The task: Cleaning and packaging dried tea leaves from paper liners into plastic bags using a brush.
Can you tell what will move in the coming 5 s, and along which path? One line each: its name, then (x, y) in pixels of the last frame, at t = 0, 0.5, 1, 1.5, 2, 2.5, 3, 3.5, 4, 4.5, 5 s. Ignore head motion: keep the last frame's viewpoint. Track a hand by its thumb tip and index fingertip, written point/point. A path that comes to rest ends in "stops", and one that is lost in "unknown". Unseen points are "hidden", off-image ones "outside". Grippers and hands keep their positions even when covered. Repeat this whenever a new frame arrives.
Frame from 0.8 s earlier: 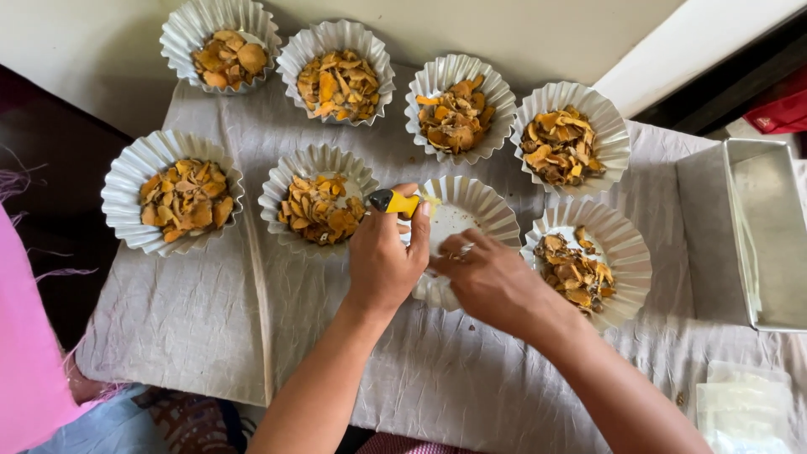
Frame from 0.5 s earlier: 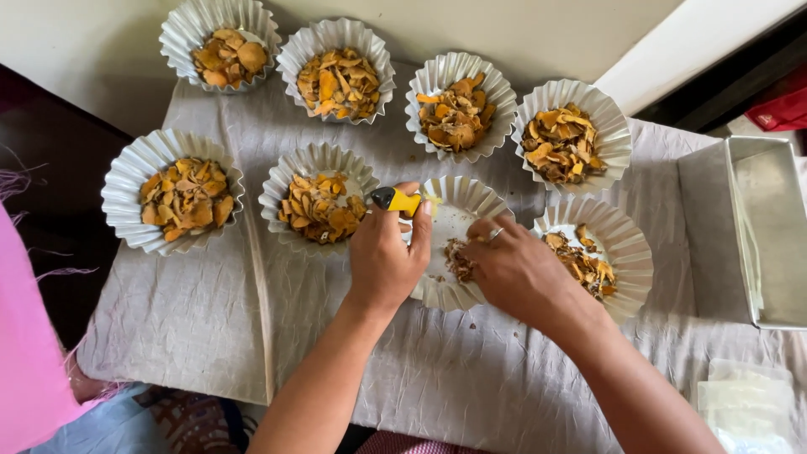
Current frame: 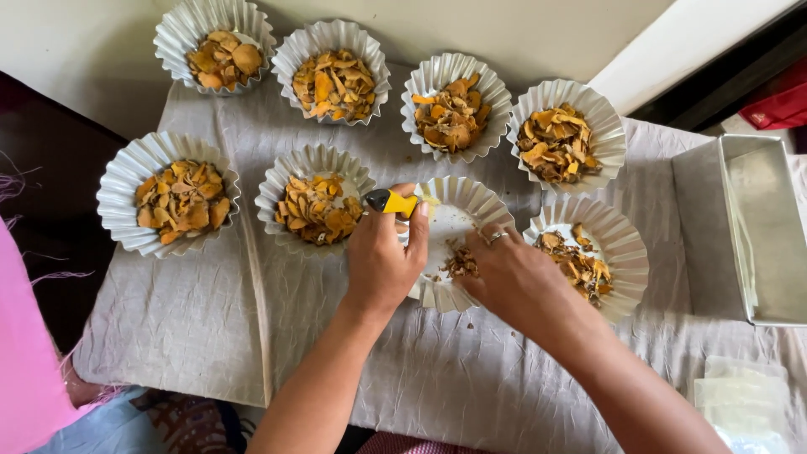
yellow-handled brush: (398, 204) (403, 203) (380, 212) (361, 204) (382, 205) (379, 203) (379, 200) (374, 204) (364, 195) stops
small dried orange-brown slice: hidden hidden (485, 223) (513, 234) hidden hidden hidden hidden hidden hidden hidden
left hand: (425, 204)/(411, 182) (426, 205)/(412, 184) (427, 221)/(416, 199) (404, 208)/(392, 192) (421, 213)/(407, 193) (420, 208)/(404, 186) (418, 205)/(402, 184) (419, 214)/(407, 194) (404, 203)/(393, 186) (402, 202)/(390, 183) (409, 201)/(391, 182)
right hand: (458, 275)/(473, 245) (472, 271)/(460, 263) (484, 224)/(473, 218) (529, 236)/(513, 229) (583, 265)/(581, 242) (473, 273)/(465, 261) (441, 266)/(445, 257) (463, 232)/(462, 225) (582, 275)/(576, 261) (549, 248)/(540, 226) (469, 265)/(457, 259)

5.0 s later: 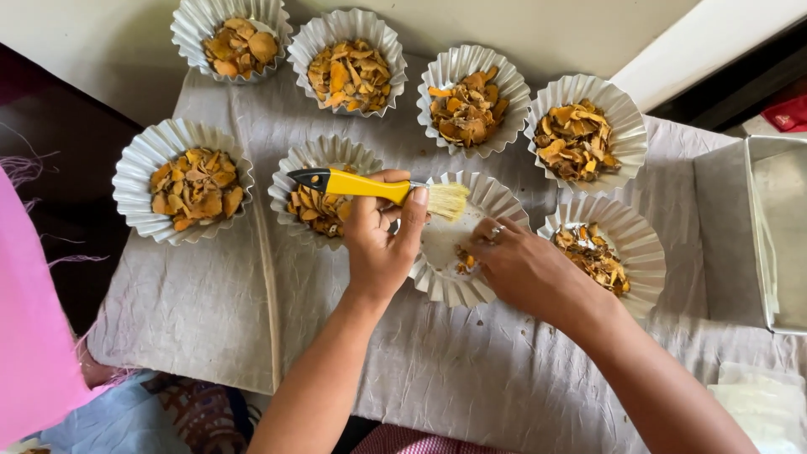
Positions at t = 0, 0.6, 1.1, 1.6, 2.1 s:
right hand: (482, 263)/(469, 257) (472, 265)/(468, 259) (477, 257)/(476, 257) (475, 258)/(474, 254) (553, 253)/(550, 242)

